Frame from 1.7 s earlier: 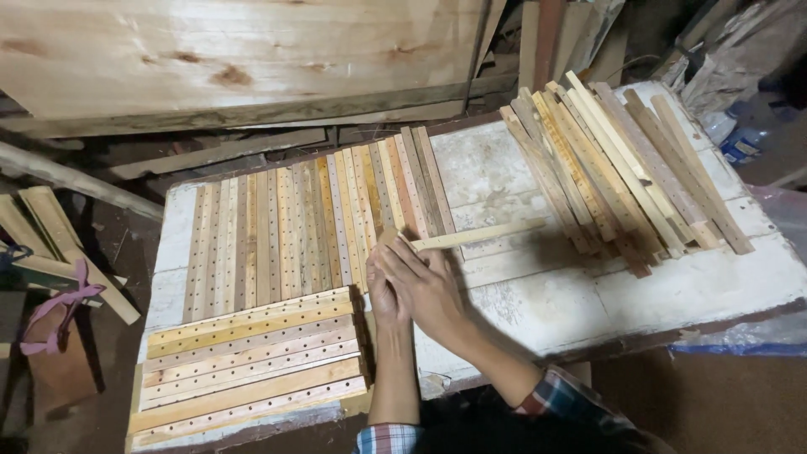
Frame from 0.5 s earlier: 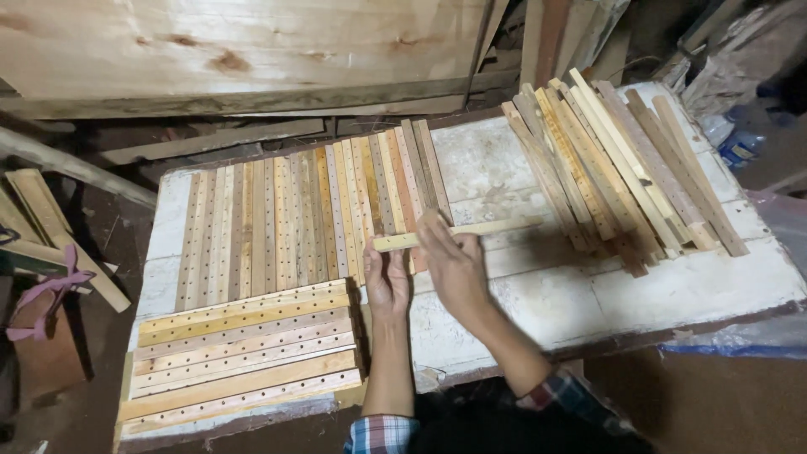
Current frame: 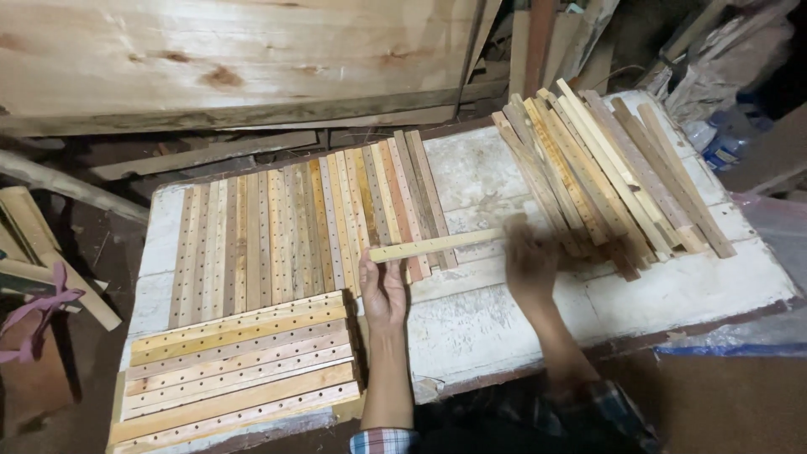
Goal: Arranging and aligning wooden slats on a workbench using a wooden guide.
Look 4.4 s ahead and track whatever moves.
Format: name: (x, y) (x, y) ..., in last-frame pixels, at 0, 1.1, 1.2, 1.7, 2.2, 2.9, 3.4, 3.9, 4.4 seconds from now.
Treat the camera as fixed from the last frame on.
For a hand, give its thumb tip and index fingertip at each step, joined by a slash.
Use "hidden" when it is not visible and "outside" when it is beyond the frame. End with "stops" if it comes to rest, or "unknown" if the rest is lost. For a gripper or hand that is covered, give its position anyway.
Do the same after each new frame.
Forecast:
brown sandpaper piece: (516, 227) (469, 227) (518, 225) (422, 236) (439, 233) (417, 236) (509, 226) (524, 225) (483, 229)
right hand: (503, 241)/(501, 228) (457, 255)/(452, 232) (504, 242)/(496, 226) (425, 266)/(416, 242) (435, 258)/(434, 238) (426, 257)/(419, 237) (493, 237)/(498, 234) (503, 240)/(502, 228) (479, 251)/(474, 230)

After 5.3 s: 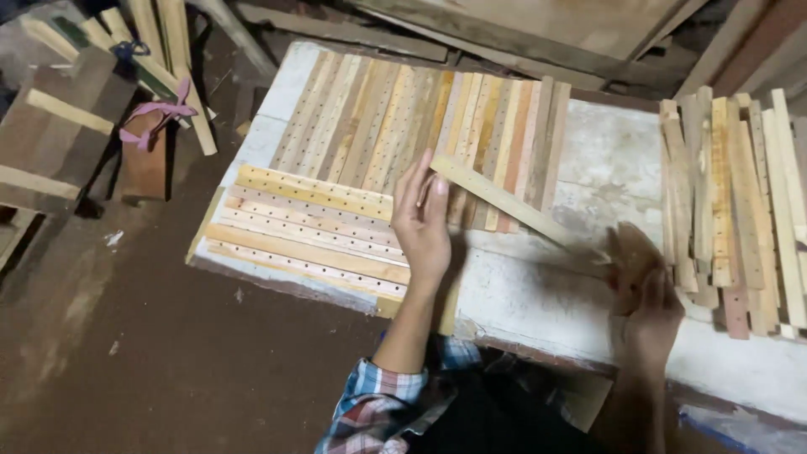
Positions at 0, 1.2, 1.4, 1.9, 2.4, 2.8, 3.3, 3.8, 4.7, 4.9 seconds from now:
pale drilled wooden slat: (517, 209) (338, 229) (338, 228) (349, 234) stops
tan drilled wooden slat: (704, 164) (704, 164) (704, 164) (704, 164) (704, 164) (700, 211) (606, 236) (582, 233) stops
brown sandpaper piece: (629, 267) (456, 244) (457, 243) (530, 262) (730, 286) (700, 269) (685, 227) (627, 224) (669, 249) (684, 256)
left hand: (437, 183)/(424, 154) (210, 213)/(232, 195) (213, 210)/(239, 193) (284, 229)/(275, 205) (670, 251)/(683, 237) (681, 249)/(685, 226) (539, 212)/(540, 203) (506, 211)/(518, 204) (510, 202)/(510, 199) (505, 201)/(508, 200)
right hand: (658, 268)/(643, 263) (467, 224)/(448, 224) (467, 225)/(448, 226) (552, 243)/(528, 238) (769, 290)/(758, 274) (743, 288)/(728, 271) (693, 245)/(680, 210) (614, 253)/(623, 229) (660, 265)/(662, 240) (662, 266)/(665, 244)

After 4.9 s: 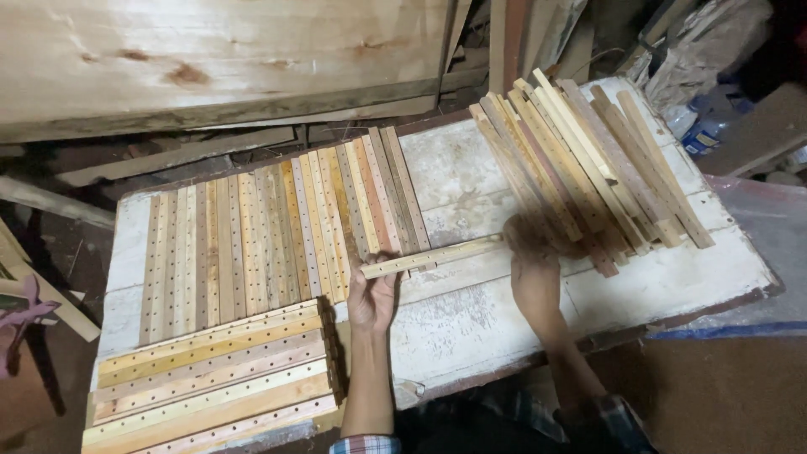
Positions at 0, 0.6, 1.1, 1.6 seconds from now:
brown sandpaper piece: (520, 233) (395, 253) (458, 243) (522, 239)
right hand: (510, 250)/(503, 231) (417, 287)/(392, 264) (454, 265)/(438, 247) (518, 257)/(506, 229)

